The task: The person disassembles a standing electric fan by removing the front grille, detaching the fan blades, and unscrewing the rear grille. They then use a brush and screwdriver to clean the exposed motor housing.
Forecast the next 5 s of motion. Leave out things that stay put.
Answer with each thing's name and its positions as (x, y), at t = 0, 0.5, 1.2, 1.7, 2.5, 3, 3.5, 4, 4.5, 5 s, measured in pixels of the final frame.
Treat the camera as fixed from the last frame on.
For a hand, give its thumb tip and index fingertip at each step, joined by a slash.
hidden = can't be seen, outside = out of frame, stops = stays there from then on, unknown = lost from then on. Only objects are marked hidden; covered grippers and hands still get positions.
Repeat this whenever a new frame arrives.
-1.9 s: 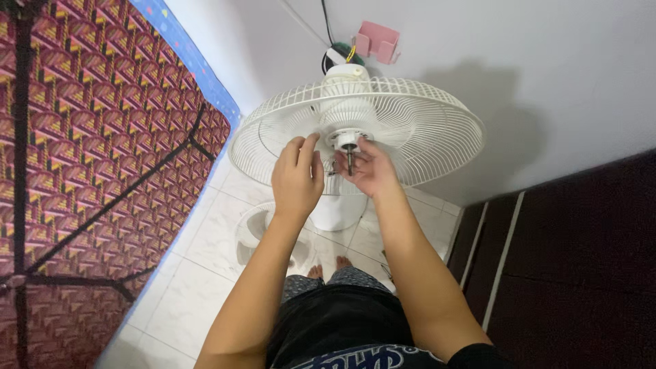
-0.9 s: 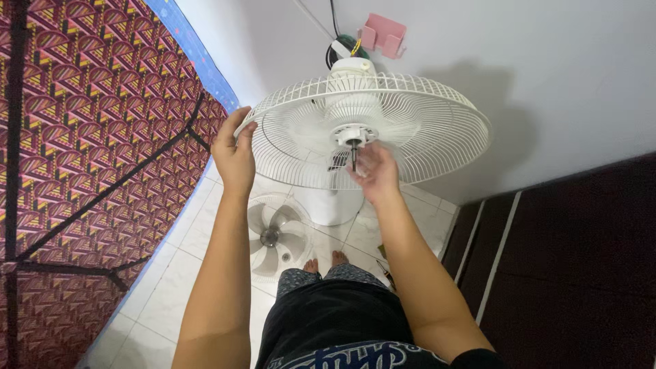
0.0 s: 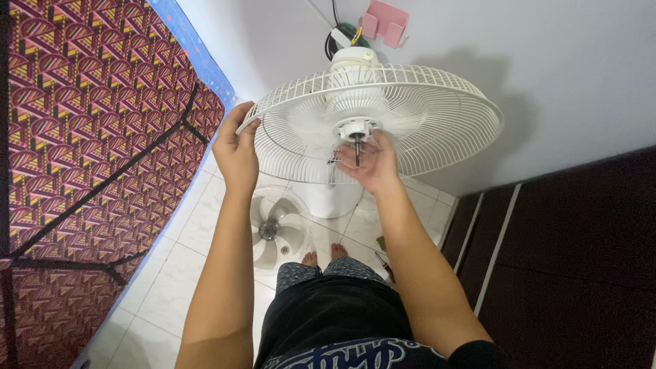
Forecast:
right hand: (376, 132)/(358, 139) (353, 130)/(371, 134) (357, 129)/(370, 133) (369, 130)/(353, 135) (364, 129)/(363, 130) (371, 133)/(352, 138) (377, 130)/(353, 138) (377, 131)/(351, 138) (394, 133)/(383, 137) (388, 133)/(376, 140)

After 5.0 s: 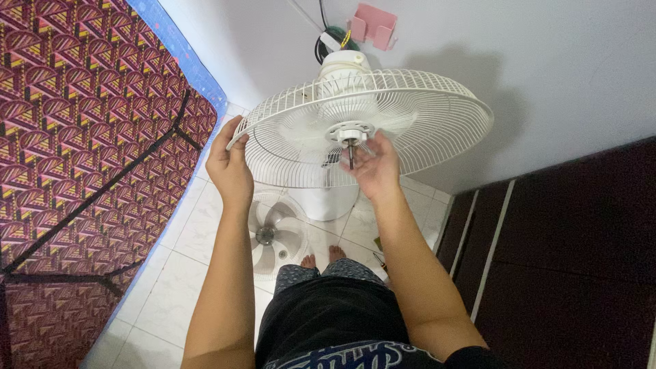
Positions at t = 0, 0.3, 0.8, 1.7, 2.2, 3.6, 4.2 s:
white rear fan grille: (357, 128) (358, 128) (358, 131) (356, 138) (353, 148) (323, 232) (330, 256)
white plastic lock nut: (350, 135) (349, 136) (352, 150) (348, 172) (361, 198) (404, 313) (380, 311)
left hand: (244, 136)/(238, 119) (244, 137)/(238, 120) (245, 140)/(240, 122) (242, 149)/(240, 130) (241, 152)/(239, 135) (237, 269)/(240, 271) (259, 266)/(270, 270)
right hand: (380, 133)/(368, 141) (364, 131)/(349, 139) (358, 143)/(350, 144) (361, 161)/(344, 158) (366, 196)/(351, 184) (392, 294)/(391, 298) (375, 299)/(373, 299)

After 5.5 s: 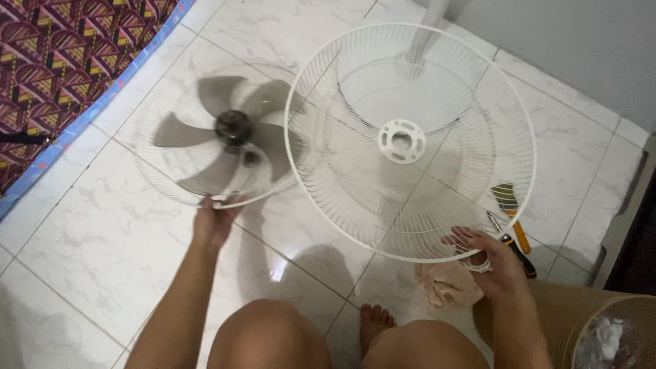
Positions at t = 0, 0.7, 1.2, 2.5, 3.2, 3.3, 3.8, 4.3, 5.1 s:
white rear fan grille: (406, 141) (327, 165) (286, 165) (285, 148) (285, 148) (286, 148) (274, 149) (272, 120) (272, 120)
white plastic lock nut: (478, 259) (398, 229) (362, 212) hidden (336, 146) (334, 148) (322, 152) (333, 144) (333, 144)
white front fan grille: (230, 131) (213, 116) (266, 131) (281, 142) (283, 141) (284, 143) (273, 146) (272, 118) (272, 118)
grey five-blade fan propeller: (233, 128) (217, 111) (265, 126) (282, 139) (283, 140) (284, 142) (272, 143) (270, 120) (270, 120)
left hand: (209, 198)/(221, 194) (195, 205)/(199, 194) (245, 218)/(238, 208) (262, 219)/(257, 210) (271, 225)/(258, 234) (272, 221)/(267, 222) (249, 228)/(247, 226) (288, 232)/(266, 234) unknown
right hand: (473, 241)/(458, 235) (386, 216)/(381, 215) (355, 204)/(348, 202) (367, 158)/(380, 134) (361, 148)/(378, 125) (365, 159)/(376, 143) (347, 168)/(353, 150) (383, 174)/(398, 144) unknown

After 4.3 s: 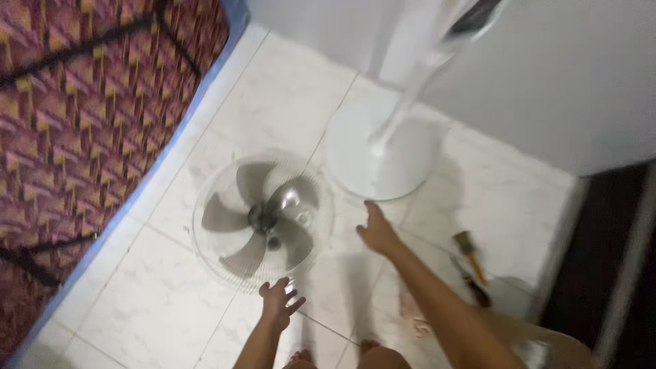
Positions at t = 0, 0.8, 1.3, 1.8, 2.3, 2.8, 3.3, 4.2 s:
orange-handled paintbrush: (470, 255) (470, 255) (470, 255) (470, 255) (470, 255) (470, 255) (470, 255) (465, 268)

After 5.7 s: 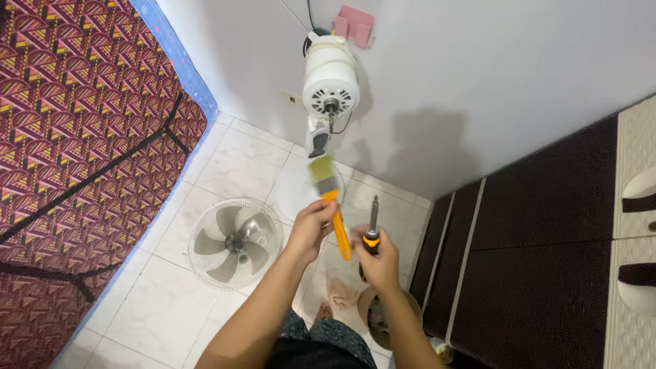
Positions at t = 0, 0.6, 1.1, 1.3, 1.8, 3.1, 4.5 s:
orange-handled paintbrush: (331, 203) (350, 151) (366, 145) (340, 144) (342, 163) (349, 121) (351, 129)
black and orange screwdriver: (371, 236) (379, 184) (407, 172) (376, 185) hidden (304, 144) (302, 141)
left hand: (332, 205)/(336, 206) (350, 150)/(358, 164) (338, 158)/(354, 176) (339, 148)/(354, 152) (345, 176)/(355, 176) (331, 139)/(329, 148) (329, 137)/(326, 145)
right hand: (356, 237)/(358, 231) (349, 181)/(366, 169) (388, 155)/(395, 153) (355, 183)/(365, 170) (346, 175)/(358, 159) (338, 125)/(335, 110) (347, 134)/(347, 118)

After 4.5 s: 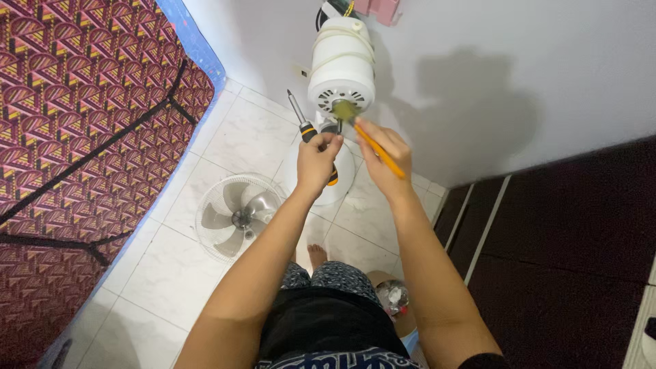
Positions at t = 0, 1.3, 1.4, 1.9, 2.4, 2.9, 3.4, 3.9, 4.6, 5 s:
orange-handled paintbrush: (367, 136) (349, 141) (341, 144) (355, 137) (384, 134) (387, 136) (368, 132) (399, 149) (396, 161) (349, 182)
black and orange screwdriver: (312, 137) (314, 141) (313, 139) (312, 141) (310, 139) (310, 140) (311, 140) (297, 149) (299, 164) (310, 179)
left hand: (342, 136)/(338, 142) (342, 142)/(341, 147) (340, 141)/(341, 145) (341, 142)/(338, 147) (339, 138)/(336, 144) (340, 138)/(337, 142) (340, 138)/(338, 143) (314, 141)/(321, 150) (325, 171)/(323, 171) (335, 179)/(333, 189)
right hand: (362, 138)/(363, 122) (350, 139)/(339, 123) (345, 142)/(334, 127) (352, 140)/(347, 125) (370, 136)/(373, 124) (373, 133)/(378, 124) (356, 133)/(362, 125) (390, 146)/(385, 144) (386, 156)/(381, 154) (347, 178)/(342, 182)

